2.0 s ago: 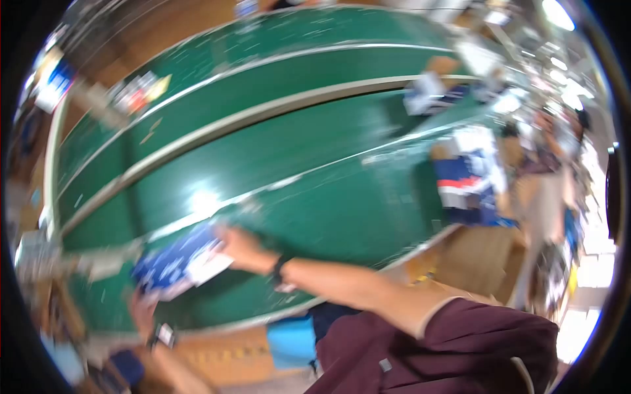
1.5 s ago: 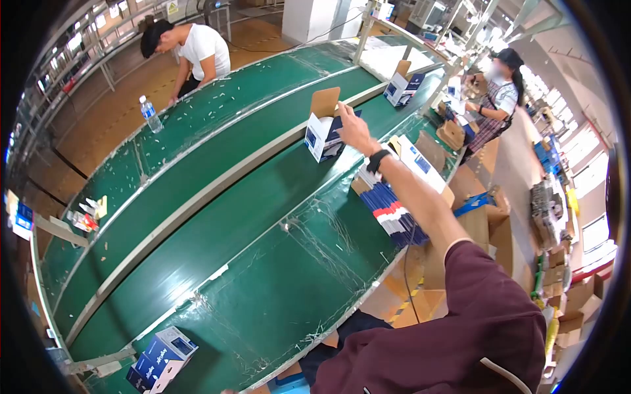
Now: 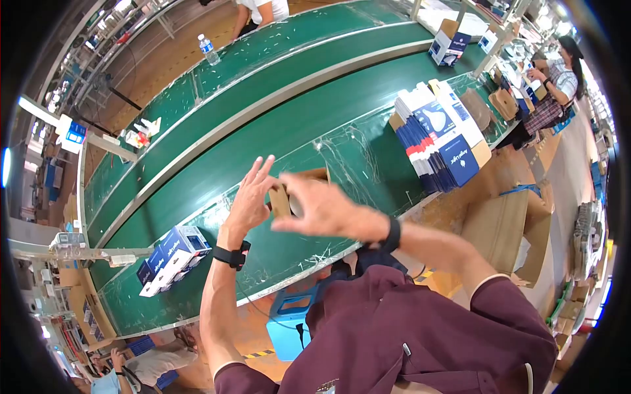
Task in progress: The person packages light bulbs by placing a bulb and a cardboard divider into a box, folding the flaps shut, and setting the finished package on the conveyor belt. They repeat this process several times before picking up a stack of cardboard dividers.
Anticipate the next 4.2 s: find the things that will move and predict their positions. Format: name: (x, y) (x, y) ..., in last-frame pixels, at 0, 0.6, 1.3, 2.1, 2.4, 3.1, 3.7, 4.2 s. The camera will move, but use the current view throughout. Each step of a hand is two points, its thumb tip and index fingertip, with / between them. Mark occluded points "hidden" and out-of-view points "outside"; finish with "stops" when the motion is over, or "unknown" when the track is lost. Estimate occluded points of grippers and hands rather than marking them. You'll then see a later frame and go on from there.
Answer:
blue and white light bulb box: (294, 195) (327, 191) (327, 194) (329, 202) (323, 194) (339, 191) (325, 190) (326, 195)
left hand: (265, 201)/(276, 188) (324, 196)/(331, 199) (338, 191)/(341, 194) (336, 205)/(339, 202) (217, 183)/(218, 174) (229, 202)/(214, 197) (334, 218)/(324, 199) (336, 225)/(332, 220)
right hand: (283, 217)/(285, 176) (335, 201)/(334, 191) (346, 204)/(334, 176) (341, 200)/(331, 180) (340, 186)/(333, 168) (341, 174)/(337, 166) (344, 218)/(336, 194) (346, 222)/(343, 214)

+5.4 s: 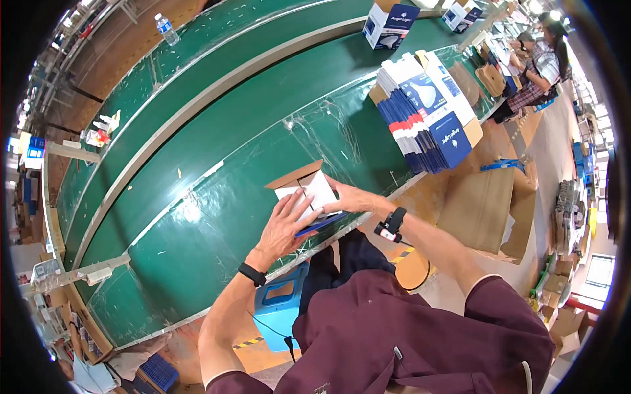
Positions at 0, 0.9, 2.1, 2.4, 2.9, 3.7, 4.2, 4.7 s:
blue and white light bulb box: (308, 200) (305, 202) (303, 197) (308, 195) (309, 200) (205, 240) (147, 276) (134, 283)
blue and white light bulb box: (389, 25) (389, 25) (389, 25) (389, 25) (389, 25) (334, 33) (264, 127) (219, 172)
left hand: (313, 234)/(323, 209) (307, 228)/(299, 207) (286, 207)/(273, 197) (295, 196)/(277, 187) (284, 186)/(271, 177) (214, 234)/(179, 228) (146, 276)/(124, 280) (217, 205)/(200, 172)
right hand: (324, 209)/(316, 177) (320, 222)/(309, 216) (309, 200)/(319, 168) (313, 196)/(325, 170) (313, 198)/(310, 178) (353, 26)/(342, 6) (301, 107)/(292, 106) (235, 148)/(209, 141)

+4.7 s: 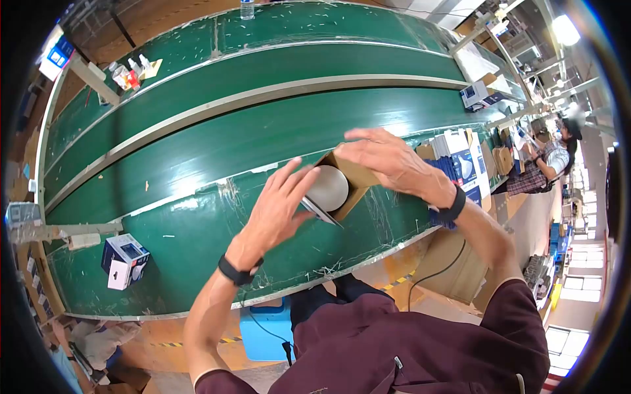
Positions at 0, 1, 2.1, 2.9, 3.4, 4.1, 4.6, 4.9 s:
blue and white light bulb box: (334, 187) (347, 206) (353, 215) (339, 210) (347, 219) (329, 211) stops
left hand: (307, 216)/(309, 179) (345, 202)/(343, 207) (365, 249)/(361, 217) (336, 239)/(330, 230) (339, 244)/(331, 240) (334, 242)/(345, 223) (329, 243)/(334, 219) (327, 243)/(332, 222)
right hand: (364, 173)/(347, 157) (362, 217)/(365, 180) (336, 218)/(339, 190) (344, 234)/(347, 226) (355, 241)/(359, 235) (347, 216)/(342, 188) (348, 236)/(326, 211) (347, 235)/(334, 226)

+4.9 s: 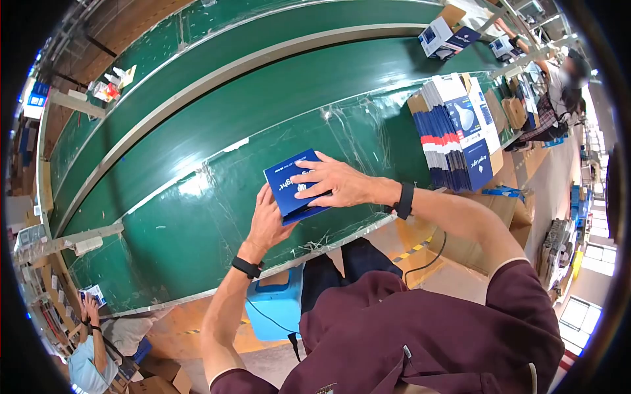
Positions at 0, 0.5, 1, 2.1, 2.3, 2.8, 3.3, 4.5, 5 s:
blue and white light bulb box: (298, 187) (288, 192) (287, 187) (210, 228) (194, 226) (98, 310) stops
blue and white light bulb box: (446, 36) (446, 36) (446, 36) (446, 36) (446, 36) (389, 33) (302, 158) (316, 159) (308, 161)
left hand: (299, 217)/(299, 194) (286, 221)/(291, 200) (278, 193)/(265, 179) (207, 198)/(192, 189) (186, 199)/(171, 190) (280, 167)/(255, 143) (318, 170)/(333, 139) (339, 166)/(340, 158) (354, 185)/(347, 185)
right hand: (314, 207)/(297, 198) (324, 213)/(308, 204) (303, 185)/(308, 165) (341, 124)/(335, 120) (419, 40)/(422, 33) (419, 32)/(422, 32) (383, 116)/(379, 113) (365, 202)/(369, 178) (357, 196)/(369, 168)

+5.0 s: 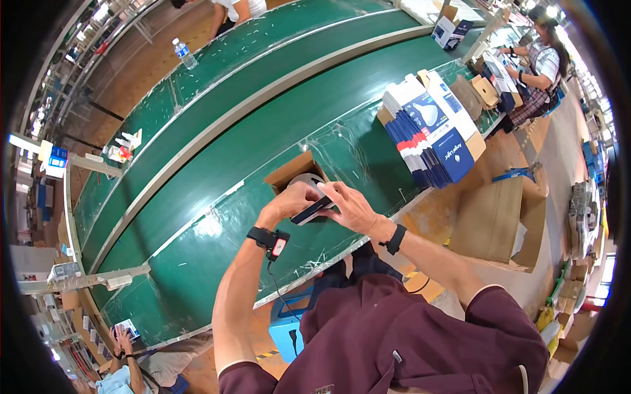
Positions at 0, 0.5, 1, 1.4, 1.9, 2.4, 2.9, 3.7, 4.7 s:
blue and white light bulb box: (303, 191) (303, 192) (304, 191) (301, 191) (304, 189) (302, 193) (307, 196) (312, 206) (309, 212)
left hand: (323, 202)/(321, 204) (249, 170)/(255, 155) (313, 183)/(316, 180) (252, 177)/(256, 162) (310, 217)/(300, 199) (313, 224)/(309, 218) (315, 233)/(308, 224) (317, 229)/(309, 200) (303, 220)/(294, 212)
right hand: (326, 212)/(322, 186) (331, 209)/(326, 200) (335, 212)/(328, 204) (332, 207)/(323, 190) (320, 219)/(309, 192) (325, 219)/(332, 211) (313, 197)/(316, 174) (306, 210)/(290, 199) (325, 215)/(322, 199)

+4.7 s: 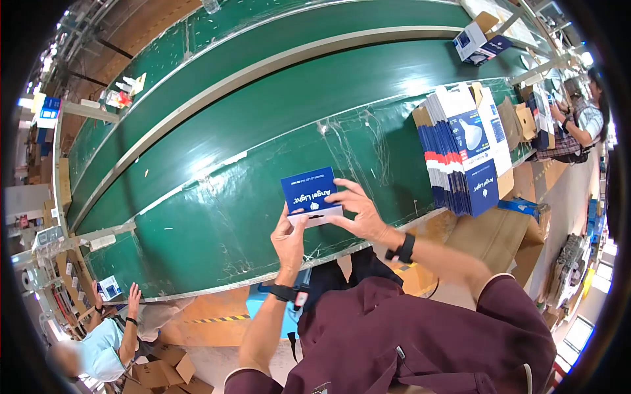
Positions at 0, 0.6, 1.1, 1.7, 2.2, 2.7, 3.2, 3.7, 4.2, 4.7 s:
blue and white light bulb box: (312, 197) (334, 185) (228, 239) (154, 269) (112, 285) (112, 285) (112, 285) (112, 285) (112, 285) hidden
blue and white light bulb box: (480, 41) (480, 41) (480, 41) (480, 41) (477, 19) (320, 133) (263, 238) (293, 242) (285, 244) (283, 260)
left hand: (305, 219)/(297, 206) (298, 191)/(281, 183) (199, 233)/(180, 231) (172, 240)/(156, 238) (330, 200)/(320, 182) (276, 177)/(261, 137) (287, 229)/(281, 224) (315, 212)/(316, 219) (314, 217)/(312, 219) (196, 199)/(197, 189)
right hand: (332, 222)/(333, 204) (325, 197)/(324, 178) (253, 242)/(253, 245) (464, 64)/(461, 60) (462, 34)/(461, 31) (371, 138)/(364, 136) (304, 244)/(289, 217) (318, 223)/(319, 210) (323, 232)/(314, 209) (316, 224)/(308, 213)

